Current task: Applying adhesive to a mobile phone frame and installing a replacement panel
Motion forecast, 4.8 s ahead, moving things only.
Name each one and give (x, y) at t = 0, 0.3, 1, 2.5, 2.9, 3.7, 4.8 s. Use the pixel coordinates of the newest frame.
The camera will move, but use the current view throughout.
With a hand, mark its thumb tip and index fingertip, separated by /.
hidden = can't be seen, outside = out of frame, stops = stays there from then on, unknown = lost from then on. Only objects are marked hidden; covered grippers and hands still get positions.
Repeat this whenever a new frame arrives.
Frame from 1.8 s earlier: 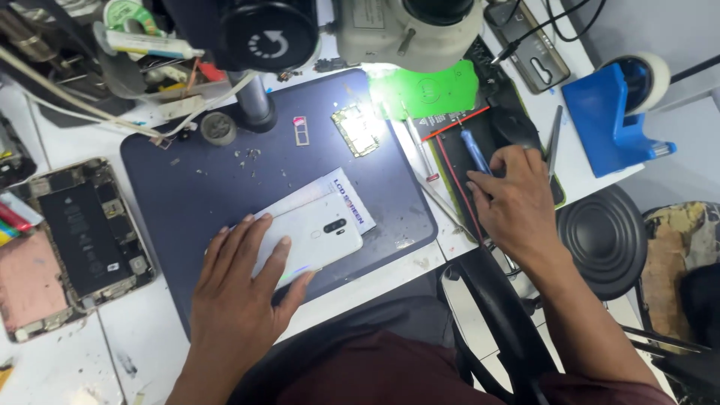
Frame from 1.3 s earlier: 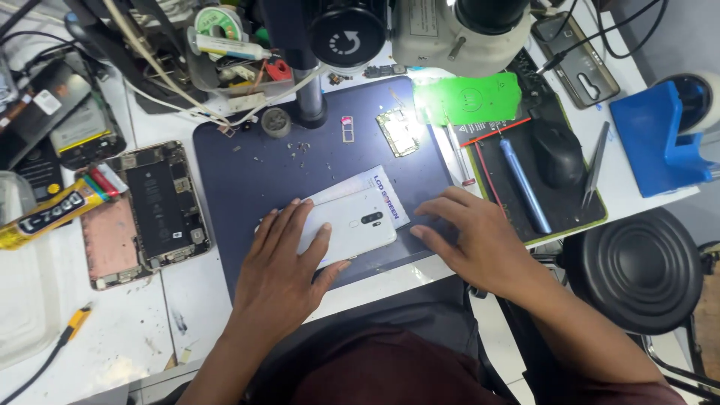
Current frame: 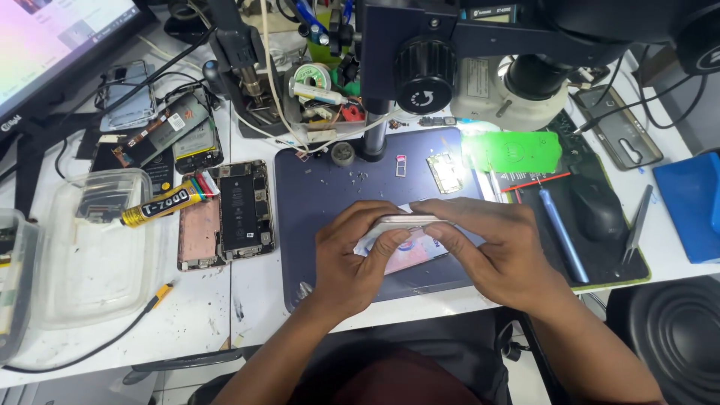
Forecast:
white smartphone: (399, 224) (393, 222) (392, 232) (340, 234) (347, 239) (349, 242) (352, 246)
SIM card tray: (401, 165) (401, 165) (401, 165) (401, 165) (400, 167) (400, 167) (396, 217)
left hand: (403, 229)/(402, 217) (406, 228)/(397, 214) (397, 213)/(385, 206) (339, 201)/(337, 202) (348, 207)/(345, 204) (350, 206)/(351, 203) (359, 214)/(358, 209)
right hand: (434, 230)/(421, 205) (425, 230)/(416, 205) (430, 253)/(428, 260) (450, 182)/(448, 173) (399, 158)/(398, 151) (408, 162)/(398, 153) (402, 227)/(401, 218)

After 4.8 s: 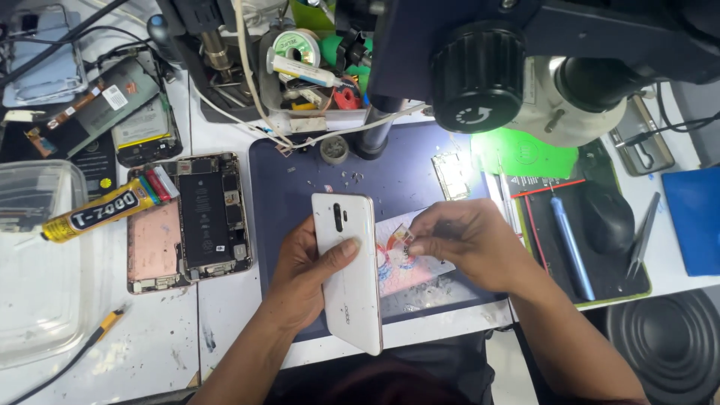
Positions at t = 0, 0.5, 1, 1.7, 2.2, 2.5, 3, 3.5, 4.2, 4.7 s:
white smartphone: (348, 271) (366, 285) (360, 289) (361, 290) (361, 288) (355, 285) (347, 339) (344, 344) (346, 331) (398, 311)
SIM card tray: (401, 236) hidden hidden hidden hidden (421, 221) (389, 311) hidden hidden hidden
left hand: (361, 240)/(358, 230) (384, 270)/(376, 258) (377, 263)/(373, 258) (377, 264)/(374, 257) (376, 261)/(375, 254) (366, 247)/(370, 239) (381, 293)/(410, 256) (389, 296)/(416, 281) (385, 287)/(416, 273) (398, 348)/(415, 309)
right hand: (408, 251)/(408, 239) (396, 251)/(404, 246) (389, 253)/(395, 231) (389, 260)/(390, 233) (393, 246)/(389, 214) (419, 232)/(419, 217) (429, 317)/(405, 303) (417, 319)/(409, 305) (412, 315)/(399, 284) (429, 287)/(429, 243)

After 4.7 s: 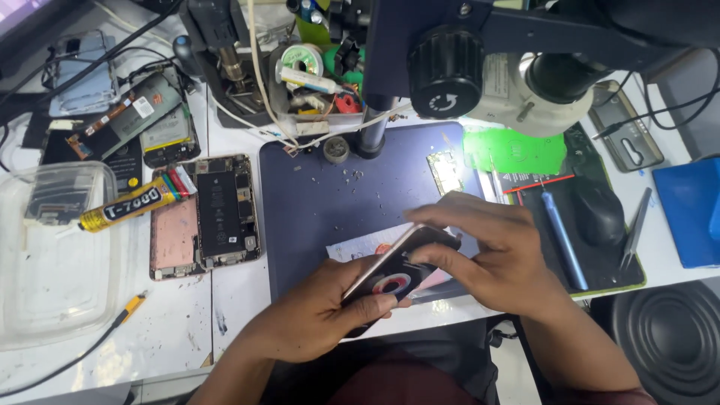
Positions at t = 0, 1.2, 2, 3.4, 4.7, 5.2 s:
white smartphone: (390, 278) (362, 259) (353, 234) (328, 231) (335, 231) (344, 227)
left hand: (391, 310)/(408, 281) (349, 244)/(396, 268) (364, 237)/(355, 210) (346, 242)/(334, 219) (352, 241)/(338, 212) (364, 237)/(353, 218)
right hand: (416, 254)/(416, 217) (412, 207)/(420, 211) (378, 273)/(384, 269) outside outside outside

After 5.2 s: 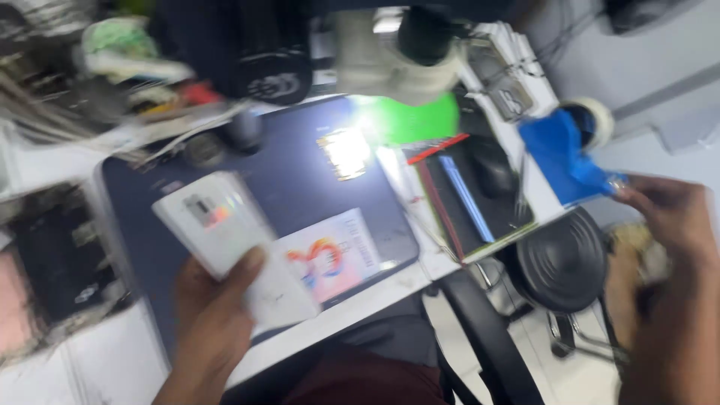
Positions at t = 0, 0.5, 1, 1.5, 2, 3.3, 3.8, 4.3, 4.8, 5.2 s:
white smartphone: (236, 250) (239, 265) (243, 263) (246, 265) (245, 262) (306, 294) (313, 292) (304, 295) (304, 302) (308, 303)
piece of clear tape: (616, 182) (498, 208) (300, 252) (296, 252) hidden hidden hidden hidden hidden hidden
left hand: (262, 256)/(247, 235) (262, 254)/(254, 249) (269, 253)/(258, 255) (275, 258)/(263, 258) (270, 253)/(256, 257) (292, 302)/(287, 292) (300, 300)/(302, 296) (294, 299)/(297, 293) (300, 301)/(298, 295) (304, 304)/(295, 295)

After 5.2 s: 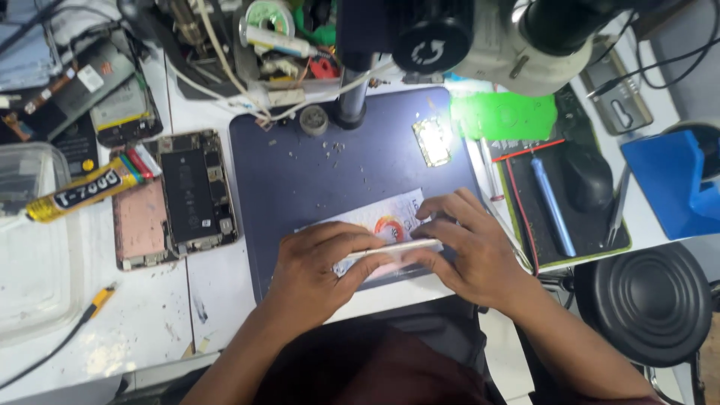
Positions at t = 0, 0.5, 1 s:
white smartphone: (389, 253) (406, 232) (374, 231)
left hand: (388, 252)/(382, 242) (375, 256)/(358, 256) (387, 237)/(374, 228)
right hand: (407, 253)/(411, 230) (442, 272)/(426, 254) (434, 281)/(440, 285)

